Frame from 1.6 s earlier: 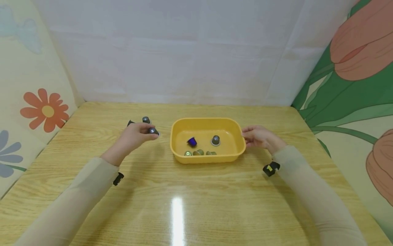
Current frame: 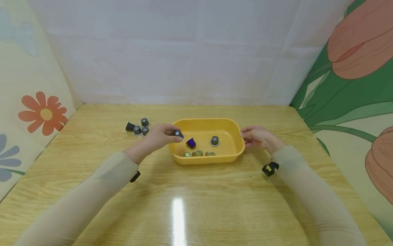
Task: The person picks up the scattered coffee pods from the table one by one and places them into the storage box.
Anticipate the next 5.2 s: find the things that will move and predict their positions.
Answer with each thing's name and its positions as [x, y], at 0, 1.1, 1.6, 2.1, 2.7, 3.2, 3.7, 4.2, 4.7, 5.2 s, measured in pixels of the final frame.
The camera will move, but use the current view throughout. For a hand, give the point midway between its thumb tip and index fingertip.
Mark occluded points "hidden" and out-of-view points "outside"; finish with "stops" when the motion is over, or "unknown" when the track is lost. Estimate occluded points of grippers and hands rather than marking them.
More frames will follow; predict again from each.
dark gray coffee pod: [178, 134] [196, 137] [206, 139] [214, 139] [221, 140] [224, 143] [229, 153] stops
left hand: [174, 134] [193, 137] [204, 141] [211, 140] [218, 141] [221, 144] [216, 141] [200, 137] [186, 135] [177, 134]

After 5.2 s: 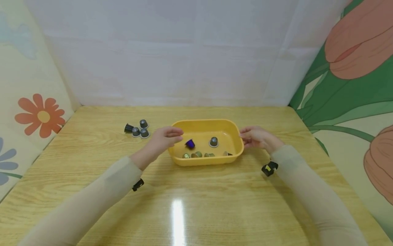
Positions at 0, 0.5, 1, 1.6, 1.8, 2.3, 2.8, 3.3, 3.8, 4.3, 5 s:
left hand: [176, 135] [163, 127] [149, 126] [137, 125] [132, 125] [125, 125] [122, 126] [121, 126] [123, 127] [124, 128] [120, 129]

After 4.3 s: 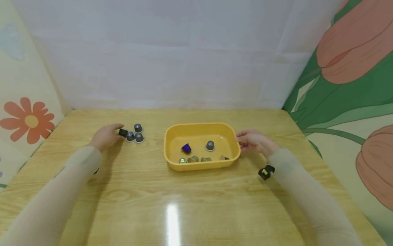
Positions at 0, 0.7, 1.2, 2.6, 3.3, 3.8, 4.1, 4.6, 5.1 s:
black coffee pod: [123, 133] [120, 135] [116, 134] [132, 140] [140, 142] [154, 142] [162, 140] [174, 138] [178, 134]
left hand: [117, 132] [114, 133] [111, 133] [126, 140] [134, 141] [148, 141] [156, 139] [165, 137] [170, 133]

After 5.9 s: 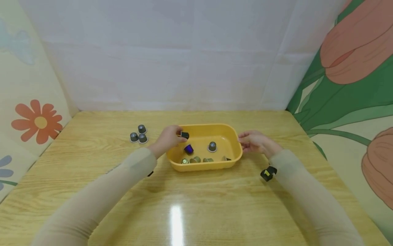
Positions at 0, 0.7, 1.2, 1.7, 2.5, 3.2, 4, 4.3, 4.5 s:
black coffee pod: [185, 135] [178, 143] stops
left hand: [178, 135] [174, 134] [158, 133] [143, 136] [127, 137] [125, 136] [130, 135] stops

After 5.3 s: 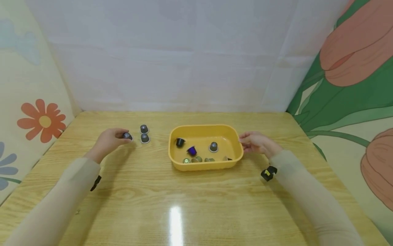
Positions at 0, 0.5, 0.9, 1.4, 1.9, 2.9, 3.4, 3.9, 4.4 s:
dark gray coffee pod: [127, 137] [133, 142] [136, 142] [146, 143] [154, 143] [173, 139] [180, 140] [185, 139] [191, 140]
left hand: [123, 135] [129, 140] [132, 142] [142, 143] [150, 143] [168, 139] [175, 140] [181, 140] [187, 141]

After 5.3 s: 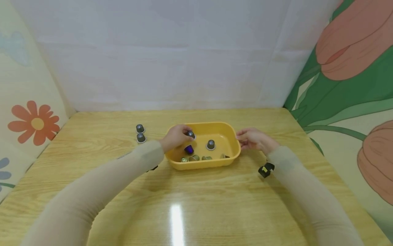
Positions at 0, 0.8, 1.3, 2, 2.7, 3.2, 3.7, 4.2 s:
left hand: [186, 136] [181, 134] [167, 135] [146, 134] [135, 135] [132, 137] [134, 136] [138, 138]

